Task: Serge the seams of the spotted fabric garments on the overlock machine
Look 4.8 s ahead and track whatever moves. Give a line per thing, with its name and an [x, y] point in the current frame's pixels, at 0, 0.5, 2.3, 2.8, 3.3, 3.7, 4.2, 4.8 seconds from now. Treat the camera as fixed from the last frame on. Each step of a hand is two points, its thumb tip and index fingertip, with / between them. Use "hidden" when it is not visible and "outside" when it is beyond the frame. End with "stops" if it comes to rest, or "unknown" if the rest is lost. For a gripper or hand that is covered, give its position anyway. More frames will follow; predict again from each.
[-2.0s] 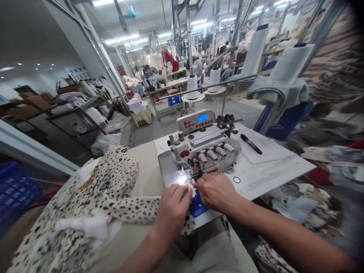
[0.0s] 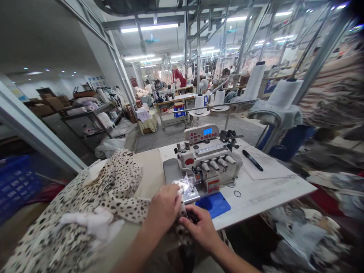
spotted fabric piece: [145, 212] [163, 223] [149, 236] [149, 230] stops
spotted fabric piece: hidden hidden [107, 179] [190, 199] [209, 220] [204, 220] [195, 229] [210, 216]
black thread snips: [192, 217] [223, 208] hidden [237, 191] [225, 202] [217, 210] [200, 226] [184, 223]
left hand: [177, 196]/[180, 193] [197, 207]/[202, 205] [90, 173]/[93, 157] [161, 194]/[165, 177] [200, 220]/[193, 206] [190, 250]/[195, 222] [174, 220]/[173, 220] [169, 224]/[173, 229]
right hand: [181, 219]/[181, 213] [211, 209]/[211, 210] [172, 229]/[170, 211] [223, 196]/[220, 190] [219, 205]/[216, 195] [209, 214]/[207, 215] [194, 233]/[194, 241] [174, 221]/[178, 230]

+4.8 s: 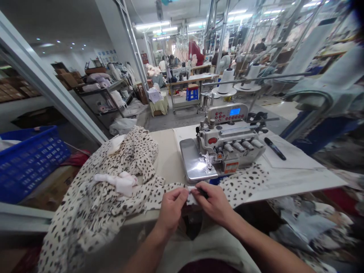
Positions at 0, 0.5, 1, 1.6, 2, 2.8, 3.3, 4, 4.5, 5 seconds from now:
spotted fabric piece: [230, 190] [197, 189] [209, 192] [209, 193] [206, 192] [212, 193] [220, 188] stops
black thread snips: [202, 193] [201, 208] [219, 177] [220, 178] [219, 177] [223, 181] hidden hidden hidden hidden
left hand: [189, 192]/[192, 196] [168, 185]/[162, 186] [203, 176]/[199, 168] [209, 175]/[205, 173] [208, 173]/[203, 173] [211, 177]/[215, 174] [210, 179]/[215, 173] [209, 180]/[214, 174] [209, 182]/[216, 173] [212, 181]/[212, 164]
right hand: [193, 190]/[196, 198] [193, 207]/[191, 194] [206, 177]/[207, 179] [207, 180]/[213, 182] [209, 177]/[215, 184] [212, 177]/[213, 186] [228, 169]/[227, 183] [221, 171]/[224, 178] [220, 170]/[222, 177] [223, 169]/[225, 177]

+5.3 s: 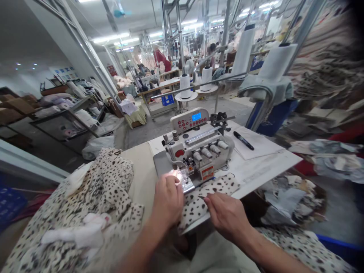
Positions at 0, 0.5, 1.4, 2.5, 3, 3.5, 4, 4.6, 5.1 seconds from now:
spotted fabric piece: [195, 205] [173, 205] [206, 215] [181, 200] [175, 212] [173, 206] [178, 209] [182, 217] [191, 218]
black thread snips: hidden [191, 202] [217, 189] [225, 252] [190, 206] [196, 218] [192, 203] [192, 205] [202, 196]
left hand: [178, 184]/[179, 180] [163, 191]/[157, 183] [206, 207]/[201, 205] [163, 160]/[163, 157] [161, 190]/[164, 185] [150, 144]/[152, 142] [163, 181]/[169, 177] [175, 199]/[176, 191] [186, 206]/[191, 193]
right hand: [208, 198]/[211, 208] [184, 202]/[183, 202] [207, 191]/[207, 193] [213, 256]/[218, 254] [181, 209]/[178, 206] [187, 226]/[188, 227] [182, 211]/[186, 212] [184, 216]/[182, 210] [193, 200]/[191, 202]

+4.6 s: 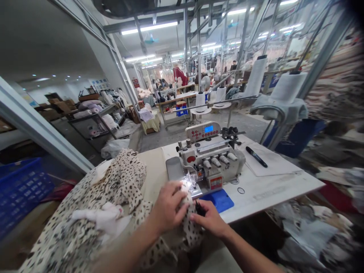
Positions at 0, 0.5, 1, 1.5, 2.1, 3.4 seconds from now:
spotted fabric piece: [189, 218] [197, 221] [199, 222] [190, 187] [188, 183] [183, 181]
black thread snips: [200, 209] [210, 203] stops
left hand: [184, 199]/[186, 193] [194, 208]/[199, 196] [199, 209]/[203, 199] stops
right hand: [191, 217]/[189, 213] [200, 205]/[198, 207] [201, 201]/[198, 206] stops

